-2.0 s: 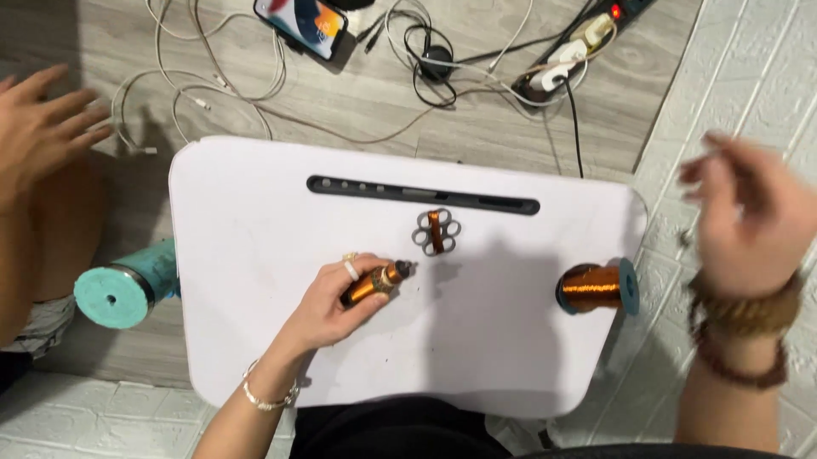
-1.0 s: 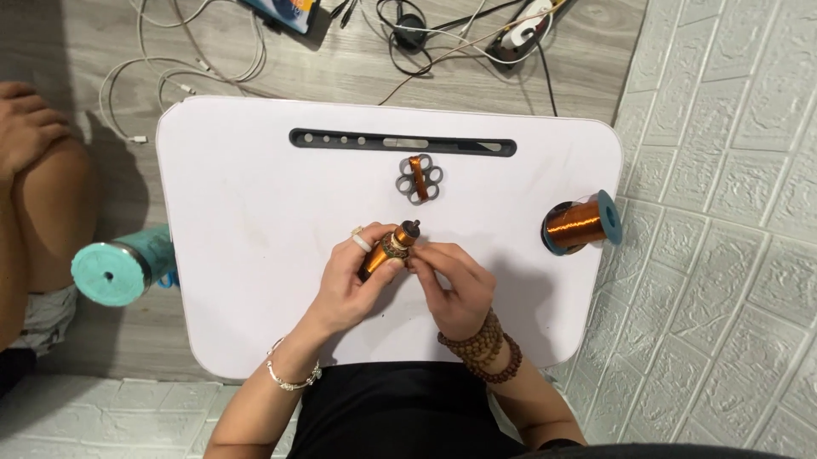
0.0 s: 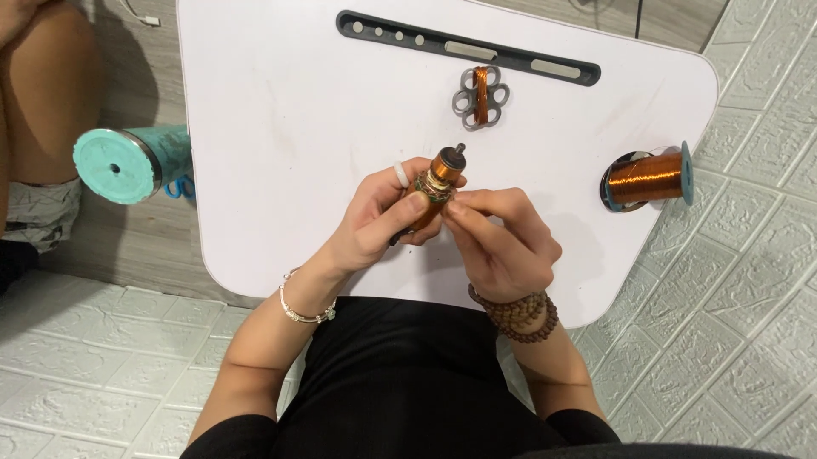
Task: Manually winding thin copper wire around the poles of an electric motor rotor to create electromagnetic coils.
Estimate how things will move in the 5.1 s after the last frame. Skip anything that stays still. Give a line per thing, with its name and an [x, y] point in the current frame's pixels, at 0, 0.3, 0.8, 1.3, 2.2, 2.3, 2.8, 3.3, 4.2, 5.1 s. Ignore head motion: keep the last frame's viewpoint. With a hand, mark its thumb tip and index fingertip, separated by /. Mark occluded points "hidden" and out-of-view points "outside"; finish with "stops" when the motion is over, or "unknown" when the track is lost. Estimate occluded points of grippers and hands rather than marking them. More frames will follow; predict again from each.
copper-wound motor rotor: [429, 195] [434, 192] [438, 188] [451, 184] [456, 189] [453, 188] [460, 188] [463, 191] [473, 203] [474, 209]
left hand: [423, 192]/[460, 178] [429, 198]/[461, 175] [436, 197]/[463, 169] [453, 197]/[471, 162] [465, 216]/[477, 165] [460, 213]/[473, 150] [456, 215]/[477, 154] [465, 217]/[452, 159] [463, 207]/[461, 157] [473, 218]/[456, 189]
right hand: [449, 208]/[448, 205] [458, 210]/[455, 210] [478, 194]/[476, 196] [497, 188]/[482, 198] [488, 195]/[487, 196] [487, 198]/[490, 199] [490, 201]/[495, 207] [486, 202]/[484, 217] [494, 212]/[479, 216] [487, 218]/[496, 223]

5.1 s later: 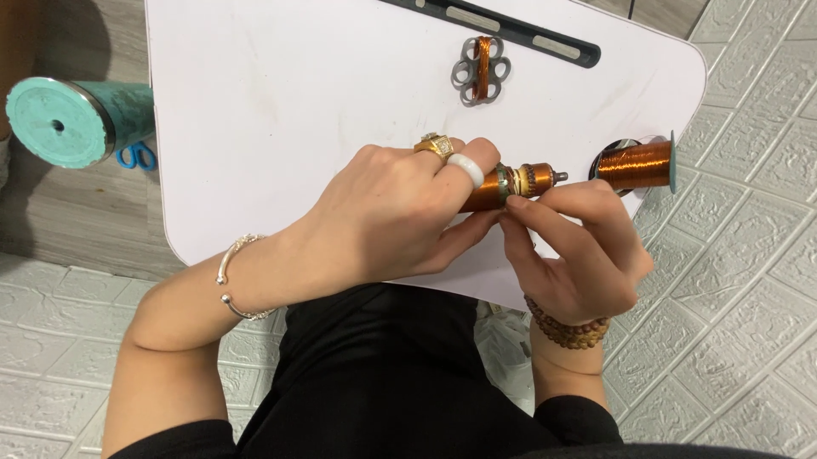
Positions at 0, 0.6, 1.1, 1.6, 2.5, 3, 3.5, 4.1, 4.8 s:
copper-wound motor rotor: [495, 187] [494, 204] [498, 205] [497, 198] [442, 110] [436, 113] [458, 140] [459, 161] [474, 159]
left hand: [492, 198]/[479, 164] [485, 217]/[478, 200] [490, 219]/[470, 209] [498, 209]/[502, 184] [448, 105]/[452, 102] [439, 110]/[449, 104] [445, 146]/[465, 130] [437, 158]/[466, 144] [450, 154]/[482, 140]
right hand: [501, 202]/[515, 206] [501, 199]/[515, 207] [506, 205]/[524, 211] [517, 198]/[525, 189] [467, 132]/[463, 108] [455, 126]/[459, 103] [478, 165]/[501, 144] [495, 173]/[499, 182] [521, 175]/[505, 188]

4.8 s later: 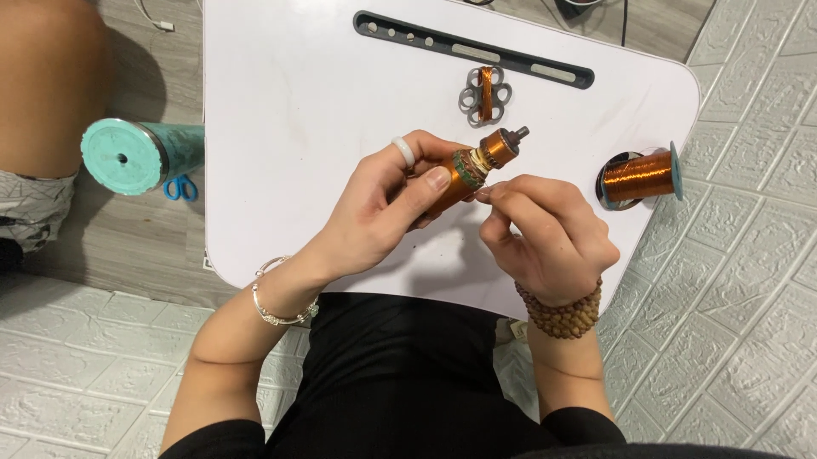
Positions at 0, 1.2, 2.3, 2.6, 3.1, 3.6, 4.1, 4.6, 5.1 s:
copper-wound motor rotor: [465, 173] [465, 174] [470, 174] [473, 176] [477, 174] [468, 182] [474, 181] [474, 174] [475, 195]
left hand: [442, 171]/[471, 156] [454, 171]/[480, 152] [443, 166]/[481, 158] [443, 167]/[480, 167] [451, 174]/[480, 162] [443, 174]/[478, 173] [451, 174]/[484, 174] [450, 171]/[481, 168] [450, 176]/[480, 204]
right hand: [508, 184]/[494, 197] [503, 181]/[491, 195] [491, 184]/[507, 182] [486, 201]/[491, 195] [485, 205]/[486, 196] [494, 189]/[511, 186] [482, 212]/[492, 205] [475, 205]/[478, 196] [494, 203]/[539, 121]

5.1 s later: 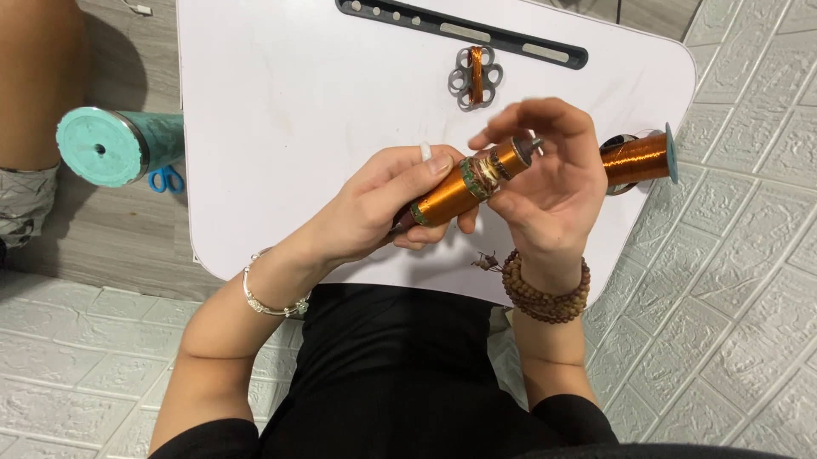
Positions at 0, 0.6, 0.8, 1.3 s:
left hand: [441, 165]/[472, 195] [446, 166]/[476, 196] [448, 172]/[486, 185] [453, 171]/[481, 152]
right hand: [488, 194]/[533, 108] [485, 205]/[493, 138] stops

